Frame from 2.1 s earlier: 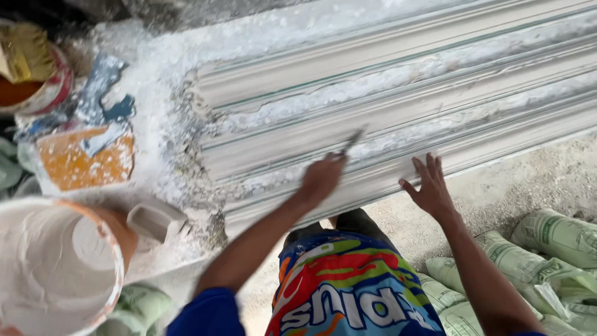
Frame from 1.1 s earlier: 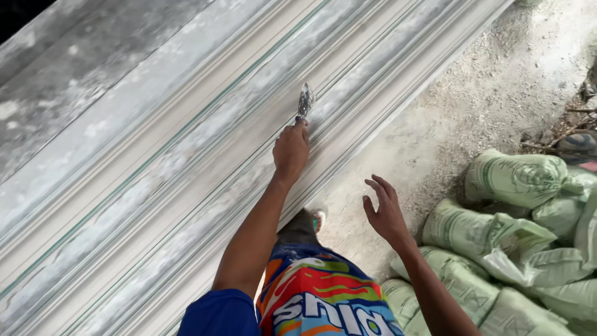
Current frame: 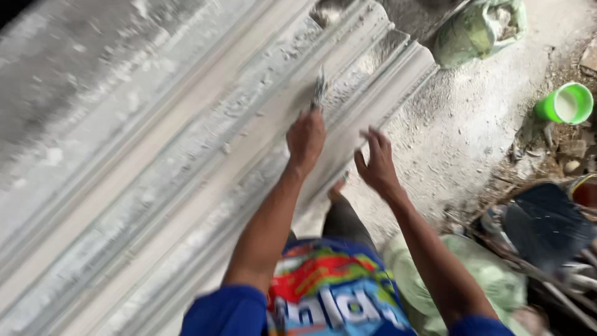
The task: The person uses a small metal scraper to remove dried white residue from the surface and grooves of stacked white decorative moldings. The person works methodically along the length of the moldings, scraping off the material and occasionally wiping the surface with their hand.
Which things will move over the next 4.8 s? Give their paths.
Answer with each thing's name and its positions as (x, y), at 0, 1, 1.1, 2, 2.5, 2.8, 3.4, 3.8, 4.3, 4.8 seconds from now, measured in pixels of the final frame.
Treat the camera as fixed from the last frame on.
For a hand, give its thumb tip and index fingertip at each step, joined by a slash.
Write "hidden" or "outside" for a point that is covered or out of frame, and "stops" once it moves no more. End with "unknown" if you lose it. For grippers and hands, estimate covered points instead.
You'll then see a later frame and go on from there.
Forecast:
small metal scraper: (318, 97) (287, 240) (284, 269) outside outside outside outside outside outside outside
left hand: (319, 115)/(318, 115) (306, 259)/(288, 252) (307, 283)/(287, 281) outside outside outside outside outside outside outside
right hand: (358, 151)/(360, 133) (363, 141)/(353, 127) (338, 171)/(326, 166) outside outside outside outside outside outside outside

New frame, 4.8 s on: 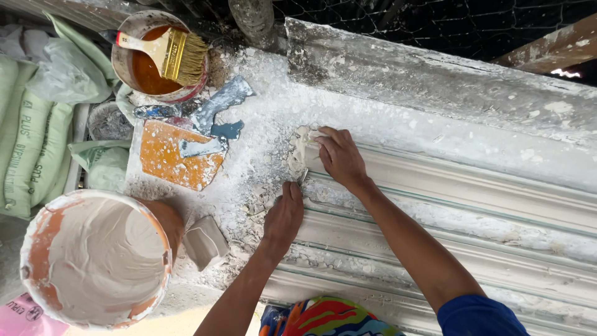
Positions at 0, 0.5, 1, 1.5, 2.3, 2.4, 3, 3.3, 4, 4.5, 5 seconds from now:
small metal scraper: (301, 179) (297, 173) (304, 148) (300, 172) (303, 152) (301, 158) (301, 164) (305, 158) (301, 168) (295, 177) (305, 136)
left hand: (293, 205)/(292, 185) (290, 198)/(293, 178) (304, 164)/(301, 157) (294, 195)/(294, 174) (303, 173)/(304, 161) (296, 180)/(299, 166) (294, 188)/(295, 169) (301, 180)/(301, 167) (291, 190)/(294, 174) (310, 170)/(307, 158) (299, 162)/(303, 147)
right hand: (322, 145)/(316, 140) (318, 142)/(324, 144) (321, 136)/(318, 136) (310, 150)/(323, 158) (316, 140)/(320, 147) (312, 146)/(325, 154) (321, 141)/(329, 156) (321, 140)/(320, 145) (328, 143)/(330, 156) (330, 141)/(327, 148) (333, 140)/(334, 154)

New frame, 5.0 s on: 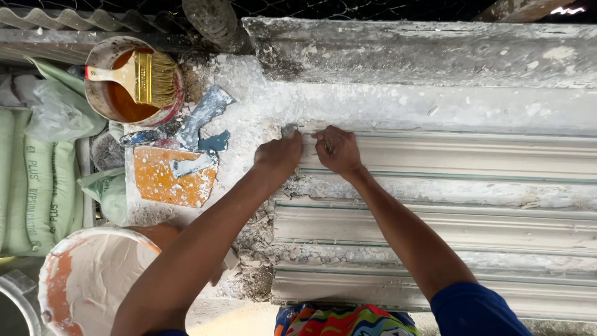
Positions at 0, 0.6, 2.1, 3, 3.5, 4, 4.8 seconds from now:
small metal scraper: (292, 133) (304, 141) (466, 155) (372, 159) (373, 142) (573, 144) outside
left hand: (291, 161)/(292, 145) (290, 158)/(291, 152) (430, 174)/(428, 148) (387, 165)/(364, 152) (364, 149)/(375, 140) (582, 142)/(582, 139) outside
right hand: (320, 133)/(323, 148) (321, 138)/(323, 147) (469, 162)/(456, 144) (384, 204)/(385, 171) (572, 202)/outside (569, 200)/(589, 183) outside

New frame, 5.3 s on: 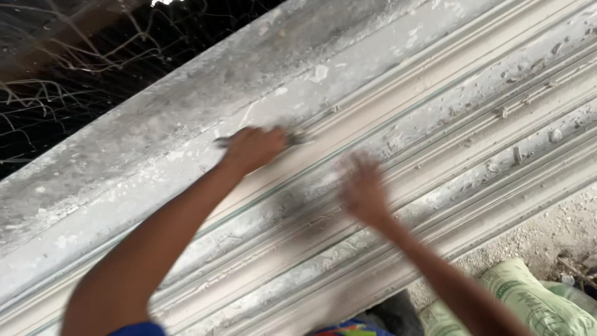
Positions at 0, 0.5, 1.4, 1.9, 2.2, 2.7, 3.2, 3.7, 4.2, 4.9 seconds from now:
small metal scraper: (274, 140) (431, 49) outside (520, 58) (507, 55) (466, 78) outside (544, 105) (448, 274) outside
left hand: (277, 147)/(278, 142) (427, 48)/(433, 54) (580, 5)/(552, 1) (518, 83)/(509, 79) (500, 88)/(503, 73) (458, 108)/(465, 89) outside (546, 121)/(535, 102) (474, 281)/(448, 279) outside
right hand: (341, 187)/(337, 166) outside outside outside outside outside outside (576, 42)/(585, 37) (494, 170)/(484, 172) outside

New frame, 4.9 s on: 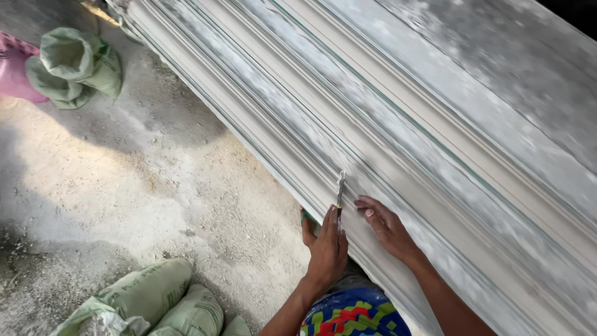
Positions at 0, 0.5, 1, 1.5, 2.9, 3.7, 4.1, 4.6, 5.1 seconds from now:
small metal scraper: (340, 198) outside outside outside outside (346, 49) (445, 125) (574, 246) outside
left hand: (342, 232)/(338, 208) (266, 20)/outside outside outside outside (325, 47)/(330, 58) (425, 121)/(415, 127) (554, 240)/(548, 242) outside
right hand: (368, 211)/(357, 198) (296, 17)/(298, 6) (293, 29)/(294, 7) (292, 13)/outside (290, 14)/outside (341, 133)/(368, 139) (404, 200)/(438, 208) (461, 317)/(498, 326) outside

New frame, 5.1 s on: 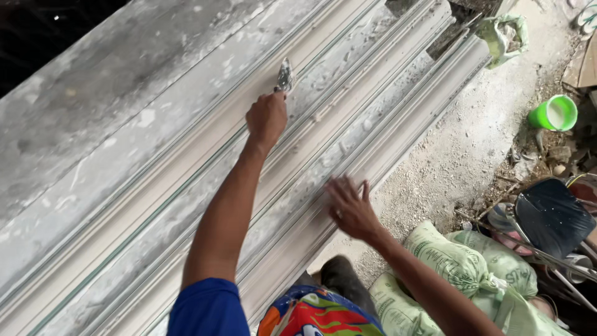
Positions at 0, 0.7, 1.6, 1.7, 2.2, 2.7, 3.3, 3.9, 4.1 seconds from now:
small metal scraper: (283, 82) outside (387, 208) (378, 222) (339, 237) (360, 243) (354, 246) (380, 206) (421, 165)
left hand: (283, 100)/(284, 102) outside (395, 237)/(389, 223) (386, 246)/(381, 234) (349, 257)/(334, 249) (363, 269)/(359, 252) (360, 270)/(359, 262) (384, 225)/(384, 215) (425, 188)/(428, 180)
right hand: (328, 209)/(322, 185) (404, 79)/(402, 54) (404, 126)/(390, 114) (400, 136)/(389, 123) (373, 147)/(370, 132) (379, 150)/(379, 135) (402, 173)/(383, 147) (392, 153)/(384, 145) (393, 150)/(387, 145)

